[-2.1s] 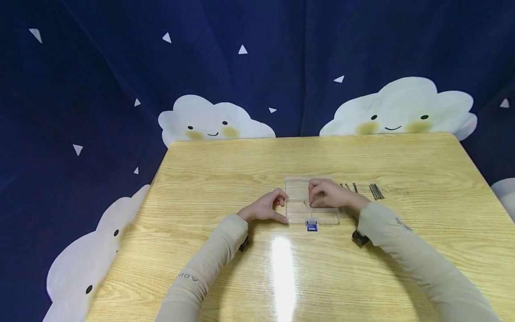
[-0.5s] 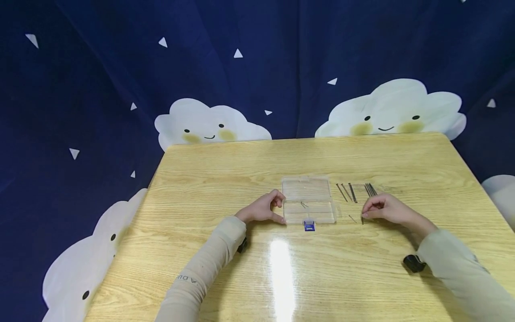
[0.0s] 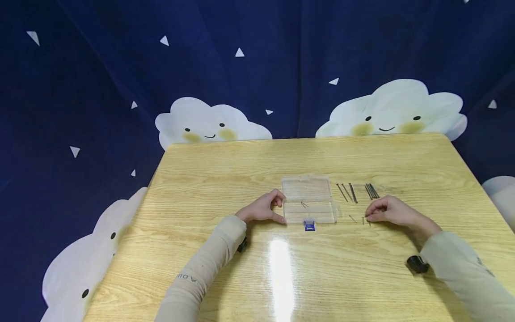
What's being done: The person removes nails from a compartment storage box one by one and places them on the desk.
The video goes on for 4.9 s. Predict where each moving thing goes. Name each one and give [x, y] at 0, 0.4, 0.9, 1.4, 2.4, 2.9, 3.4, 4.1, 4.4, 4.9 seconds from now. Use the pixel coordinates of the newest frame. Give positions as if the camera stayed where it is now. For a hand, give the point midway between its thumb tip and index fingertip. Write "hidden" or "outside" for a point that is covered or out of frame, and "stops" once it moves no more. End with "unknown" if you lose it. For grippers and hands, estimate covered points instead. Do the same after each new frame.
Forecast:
small thin metal nail: [303, 205] [303, 205] [303, 205] [303, 205] hidden hidden [305, 205] [306, 204] [310, 201] [332, 203]
right hand: [367, 217] [351, 202] [323, 201] [312, 203] [305, 205] [304, 205] [308, 206] [309, 204] [313, 198] [334, 202]

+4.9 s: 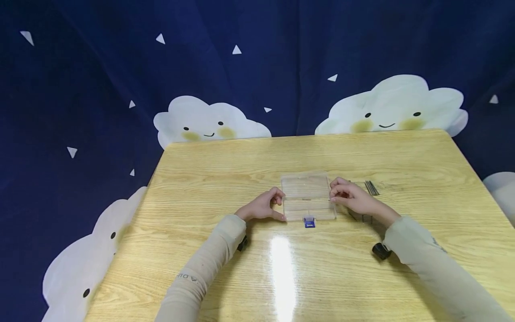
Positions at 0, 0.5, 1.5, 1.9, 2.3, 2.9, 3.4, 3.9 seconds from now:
small thin metal nail: [331, 201] [351, 205] [375, 217] [371, 216] hidden hidden hidden hidden
right hand: [333, 200] [352, 204] [378, 214] [376, 210] [347, 202] [319, 201] [311, 201] [305, 203]

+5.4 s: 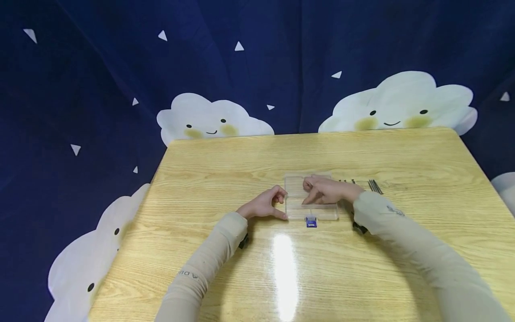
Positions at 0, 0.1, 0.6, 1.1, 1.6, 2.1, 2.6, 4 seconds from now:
small thin metal nail: [304, 204] [304, 204] [305, 204] [307, 204] [309, 204] [312, 192] [331, 197] [372, 217]
right hand: [309, 204] [310, 205] [310, 205] [309, 205] [311, 203] [314, 192] [335, 198] [375, 214]

